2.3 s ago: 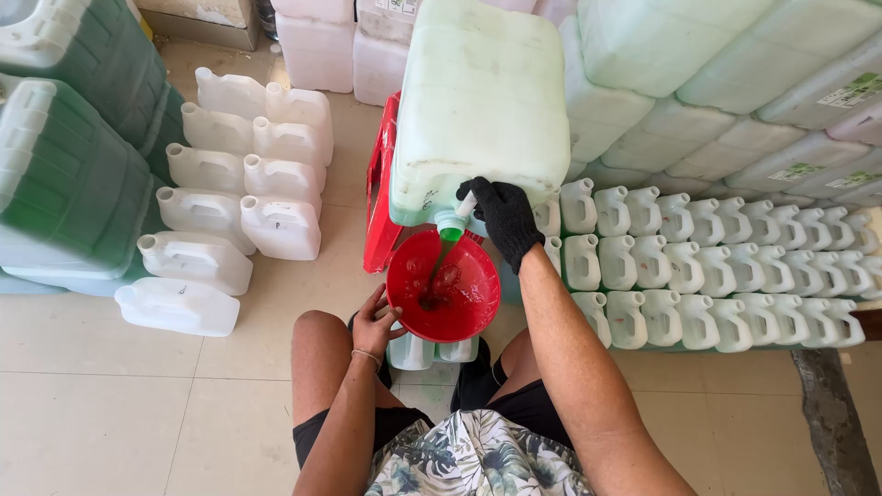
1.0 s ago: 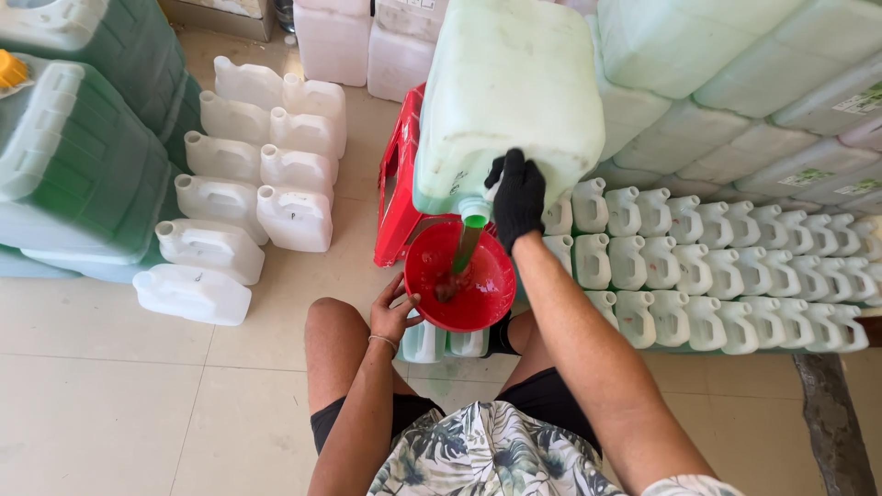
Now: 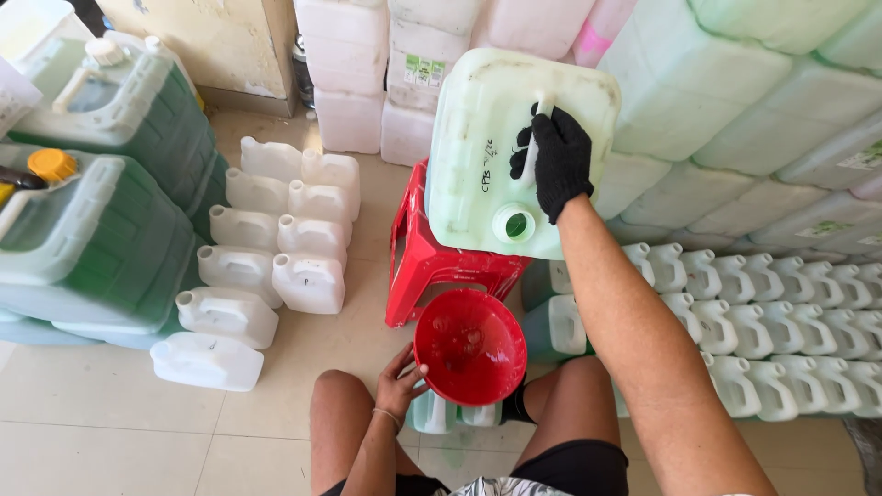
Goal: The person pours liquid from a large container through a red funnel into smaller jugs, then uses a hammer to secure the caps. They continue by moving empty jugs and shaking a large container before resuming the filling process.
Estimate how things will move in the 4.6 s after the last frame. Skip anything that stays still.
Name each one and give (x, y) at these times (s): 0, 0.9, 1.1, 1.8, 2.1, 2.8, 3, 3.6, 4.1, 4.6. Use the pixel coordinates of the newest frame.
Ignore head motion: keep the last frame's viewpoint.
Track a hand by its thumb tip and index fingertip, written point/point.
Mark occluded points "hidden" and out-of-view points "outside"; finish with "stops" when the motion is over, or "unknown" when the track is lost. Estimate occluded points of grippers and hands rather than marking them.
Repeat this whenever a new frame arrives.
large pale green jerrycan: (521, 154) (495, 148) (520, 172) stops
red funnel: (470, 346) (462, 354) (458, 352) (458, 333) (458, 333) (458, 333) (458, 333) (458, 333) (458, 333) (482, 349)
small white plastic jug: (207, 361) (207, 361) (207, 361) (207, 361) (207, 361) (264, 379) (327, 379) (343, 379) (357, 389) (357, 389)
small white plastic jug: (227, 314) (227, 314) (227, 314) (227, 314) (227, 314) (304, 346) (371, 374) (388, 383) (388, 375) (386, 402)
left hand: (426, 366)/(412, 343) (414, 361)/(404, 340) (405, 359)/(393, 339) (176, 397)/(173, 397) (178, 365)/(163, 378) (254, 390)/(226, 373) (304, 399)/(298, 367) (323, 371)/(315, 348) (396, 385)/(376, 371) (385, 425)/(378, 412)
right hand: (538, 117)/(529, 114) (513, 86)/(507, 85) (538, 96)/(546, 73) (223, 339)/(226, 328) (205, 333)/(203, 301) (277, 367)/(292, 364) (340, 393)/(357, 392) (379, 412)/(397, 396) (530, 398)/(522, 398) (529, 363)/(527, 354)

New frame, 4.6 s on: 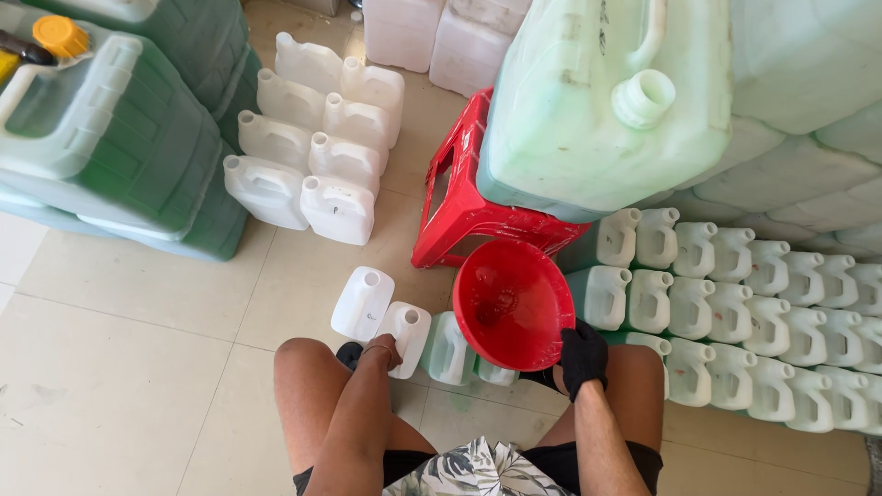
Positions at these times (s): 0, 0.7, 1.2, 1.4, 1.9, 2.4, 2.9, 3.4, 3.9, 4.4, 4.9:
red funnel: (514, 304) (460, 296) (461, 315) stops
small white plastic jug: (402, 338) (418, 362) stops
small jug of green liquid: (446, 349) (446, 349) (446, 349) (446, 349) (451, 353) (443, 375) (515, 353) (547, 293) (572, 273) (583, 267) (591, 244)
small jug of green liquid: (496, 369) (496, 369) (522, 356) (522, 357) (510, 362) (504, 385) (555, 425) (548, 403) (553, 348) (570, 332) (582, 315)
left hand: (400, 360)/(394, 346) (400, 298)/(395, 281) (394, 309)/(370, 291) (394, 333)/(367, 321) (487, 382)/(464, 368) (494, 375)/(477, 376) (552, 349)/(536, 346) (576, 291)/(573, 299) (591, 275)/(588, 280) (592, 271)/(589, 278) (578, 296)/(570, 284)
right hand: (563, 329)/(562, 318) (516, 305)/(510, 295) (560, 335)/(553, 337) (560, 355)/(554, 356) (527, 376)/(540, 367) (535, 385)/(533, 388) (583, 426)/(581, 424) (574, 407)/(574, 404) (567, 355)/(580, 350) (579, 337)/(586, 333) (597, 320)/(605, 316)

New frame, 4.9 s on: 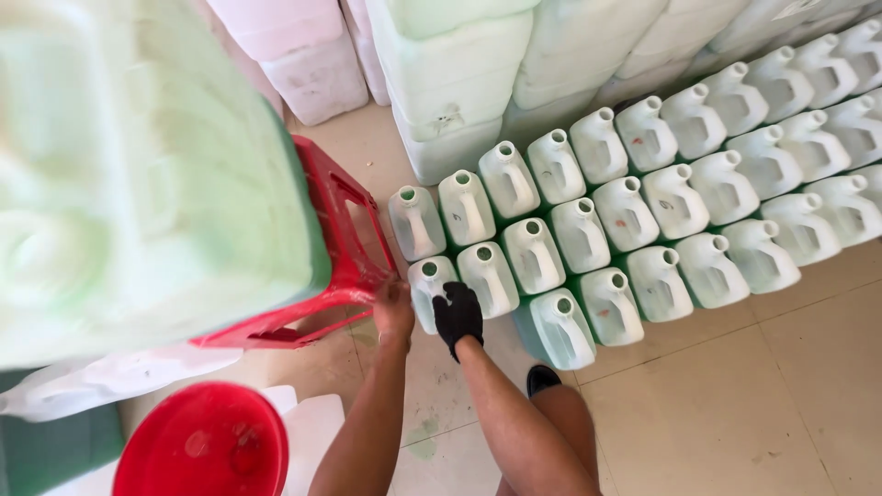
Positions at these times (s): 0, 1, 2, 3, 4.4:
large pale green jerrycan: (145, 172) (145, 172) (145, 172) (130, 143) (129, 317)
red funnel: (203, 445) (199, 468) (321, 448) (310, 447) (312, 446)
small white plastic jug: (316, 434) (296, 462) (355, 451) stops
small jug of green liquid: (436, 292) (362, 440) stops
left hand: (405, 288)/(397, 276) (298, 458)/(284, 453) (246, 457)/(254, 432) (147, 284)/(231, 272) (276, 461)/(262, 426)
right hand: (437, 300)/(447, 288) (283, 422)/(279, 383) (392, 382)/(394, 366) outside (206, 406)/(207, 413)

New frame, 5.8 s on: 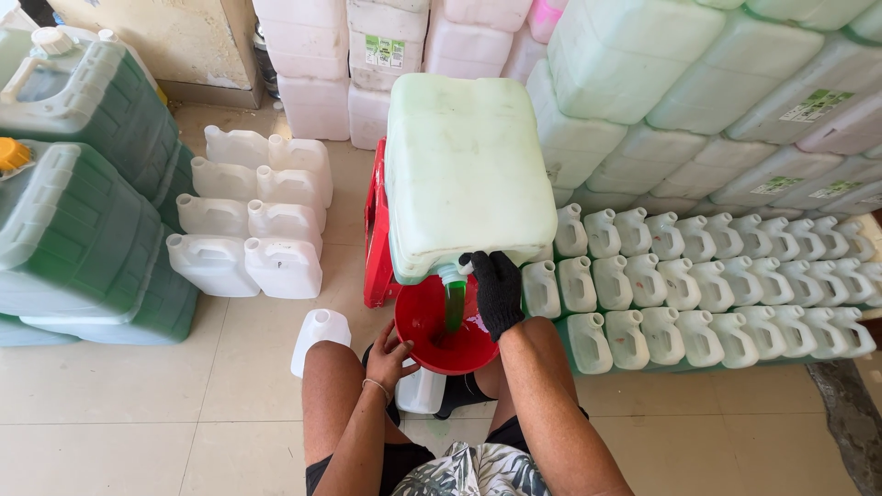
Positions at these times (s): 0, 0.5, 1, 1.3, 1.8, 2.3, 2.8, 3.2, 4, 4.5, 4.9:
large pale green jerrycan: (469, 176) (467, 174) (466, 174) (466, 174) (466, 177) (467, 172) (468, 161) (469, 158) (464, 174) stops
right hand: (477, 256)/(468, 267) (476, 251)/(469, 264) (476, 248)/(467, 257) (473, 254)/(465, 265) (473, 264)/(473, 276) (475, 244)/(467, 255) (466, 232)/(454, 236) (471, 232)/(458, 239) (469, 273)/(465, 273) (468, 268)/(461, 268) (469, 263)/(461, 265)

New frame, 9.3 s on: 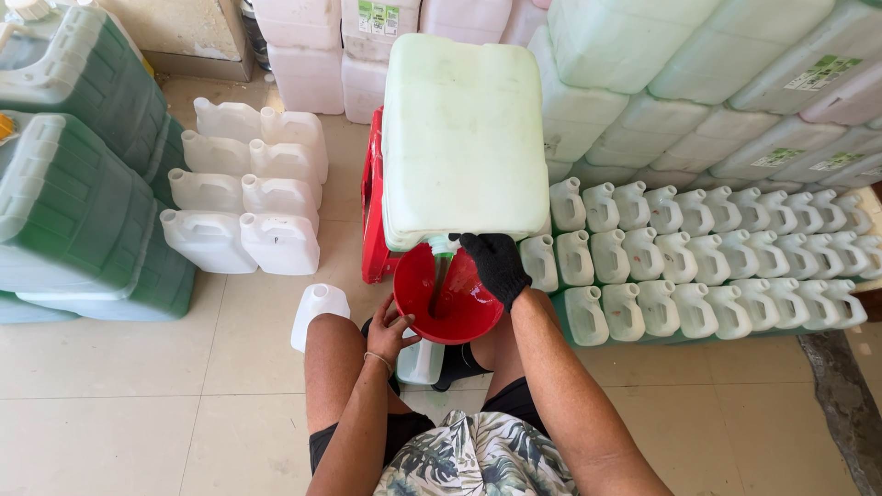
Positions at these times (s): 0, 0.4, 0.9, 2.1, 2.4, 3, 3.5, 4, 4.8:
large pale green jerrycan: (463, 141) (463, 138) (463, 141) (465, 142) (466, 142) (467, 117) (455, 56) (455, 59) (455, 80)
right hand: (466, 237)/(457, 240) (466, 235)/(456, 239) (466, 243)/(457, 243) (467, 247)/(459, 249) (469, 245)/(462, 246) (477, 85)/(472, 101) (460, 32)/(464, 10) (466, 17)/(465, 13) (513, 202)/(511, 193)

